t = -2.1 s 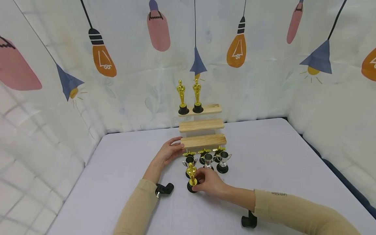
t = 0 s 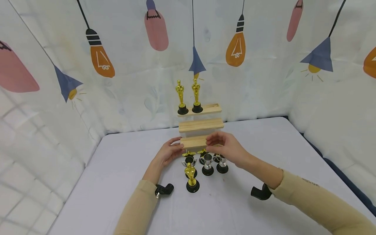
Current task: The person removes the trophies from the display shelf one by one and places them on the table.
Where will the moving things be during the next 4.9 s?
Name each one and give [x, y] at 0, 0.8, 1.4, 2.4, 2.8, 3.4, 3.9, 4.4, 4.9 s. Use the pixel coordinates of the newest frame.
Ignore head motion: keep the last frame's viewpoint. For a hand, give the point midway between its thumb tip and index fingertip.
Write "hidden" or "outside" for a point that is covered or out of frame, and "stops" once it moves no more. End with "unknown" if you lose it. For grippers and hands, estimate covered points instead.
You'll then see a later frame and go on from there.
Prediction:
right hand: [201, 146] [198, 127] [195, 111] [194, 103] [192, 103] [190, 103] [190, 104] [194, 105] [194, 109]

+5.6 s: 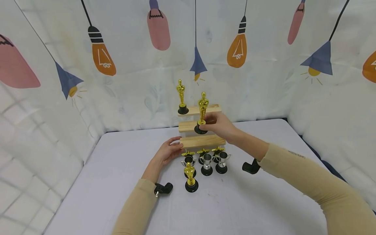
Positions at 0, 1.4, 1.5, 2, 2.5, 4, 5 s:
gold statuette trophy: [202, 114] [209, 146] [210, 149] [211, 158] [210, 168] [208, 175] [208, 175]
right hand: [195, 124] [203, 158] [203, 160] [205, 169] [204, 178] [202, 183] [212, 178]

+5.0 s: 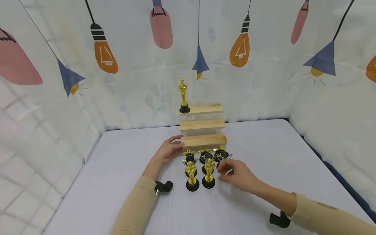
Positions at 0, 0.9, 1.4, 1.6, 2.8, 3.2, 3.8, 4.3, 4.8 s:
right hand: [213, 177] [211, 140] [202, 121] [198, 115] [179, 103] [177, 104] [177, 105] [178, 104] [180, 102]

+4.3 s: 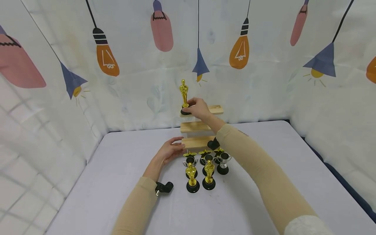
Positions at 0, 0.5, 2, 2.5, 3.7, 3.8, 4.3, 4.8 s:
gold statuette trophy: [184, 98] [187, 95] [209, 115] [221, 121] [236, 156] [235, 159] [231, 169] [228, 171]
right hand: [178, 106] [180, 104] [202, 124] [214, 132] [228, 166] [228, 168] [224, 178] [221, 179]

